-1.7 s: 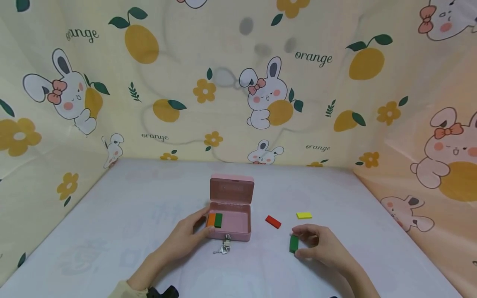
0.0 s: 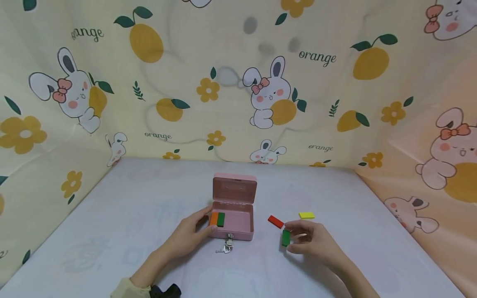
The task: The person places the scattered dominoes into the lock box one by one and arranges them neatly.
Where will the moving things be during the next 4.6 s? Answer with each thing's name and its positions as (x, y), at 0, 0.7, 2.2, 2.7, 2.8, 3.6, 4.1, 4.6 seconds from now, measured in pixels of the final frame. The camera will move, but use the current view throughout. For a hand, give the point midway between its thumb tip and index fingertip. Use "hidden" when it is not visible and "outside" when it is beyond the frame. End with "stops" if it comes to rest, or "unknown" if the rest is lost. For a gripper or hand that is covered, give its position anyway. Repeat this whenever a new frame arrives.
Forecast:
green domino: (285, 238) (272, 229) (239, 216) (234, 216) (232, 216) (229, 221) stops
right hand: (290, 237) (276, 229) (243, 216) (238, 216) (237, 216) (233, 219) stops

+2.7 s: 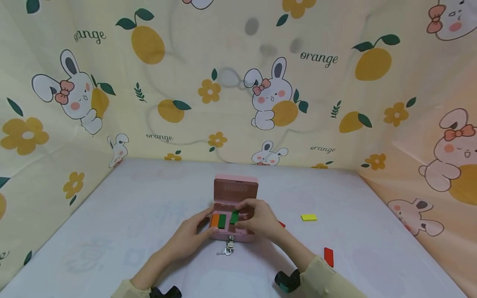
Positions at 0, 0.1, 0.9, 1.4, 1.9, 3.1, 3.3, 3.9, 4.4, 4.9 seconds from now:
right hand: (239, 217) (238, 217) (234, 220) (232, 222) (233, 221) (232, 221) (232, 221) (233, 220) (258, 209) (281, 216)

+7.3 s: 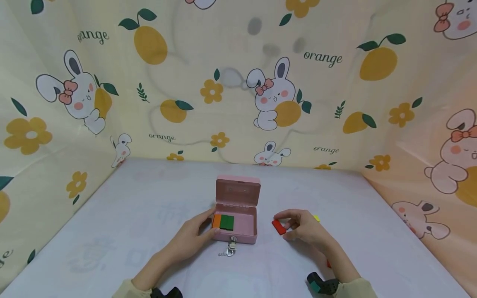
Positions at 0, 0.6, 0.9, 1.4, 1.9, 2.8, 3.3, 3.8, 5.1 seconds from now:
red domino: (279, 227) (279, 228) (279, 228) (279, 229) (279, 229) (279, 229) (278, 225) (278, 223) (273, 216)
right hand: (282, 225) (282, 226) (282, 227) (283, 227) (282, 226) (282, 226) (282, 224) (282, 222) (277, 215)

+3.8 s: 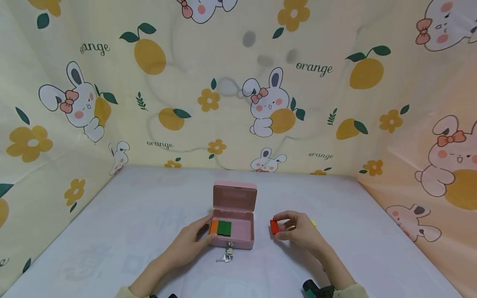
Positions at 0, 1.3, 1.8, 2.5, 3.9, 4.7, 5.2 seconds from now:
red domino: (274, 227) (270, 219) (265, 221) (254, 220) (243, 222) (237, 226) (235, 228)
right hand: (278, 226) (273, 219) (269, 220) (257, 219) (246, 223) (241, 226) (239, 227)

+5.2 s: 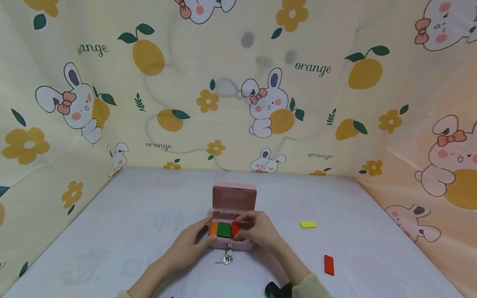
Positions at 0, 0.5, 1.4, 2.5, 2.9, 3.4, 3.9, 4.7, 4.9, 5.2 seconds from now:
right hand: (239, 228) (238, 227) (237, 227) (237, 228) (237, 227) (237, 225) (238, 224) (249, 220) (259, 220) (296, 222)

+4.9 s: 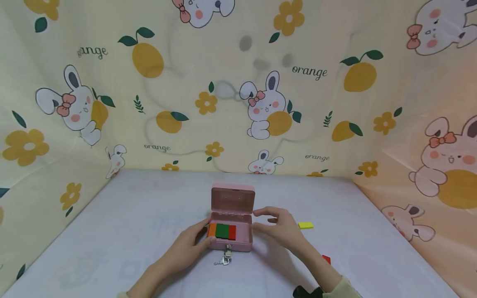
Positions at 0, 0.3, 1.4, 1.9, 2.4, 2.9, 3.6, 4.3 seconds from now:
right hand: (257, 220) (294, 222) (334, 257) (330, 260) stops

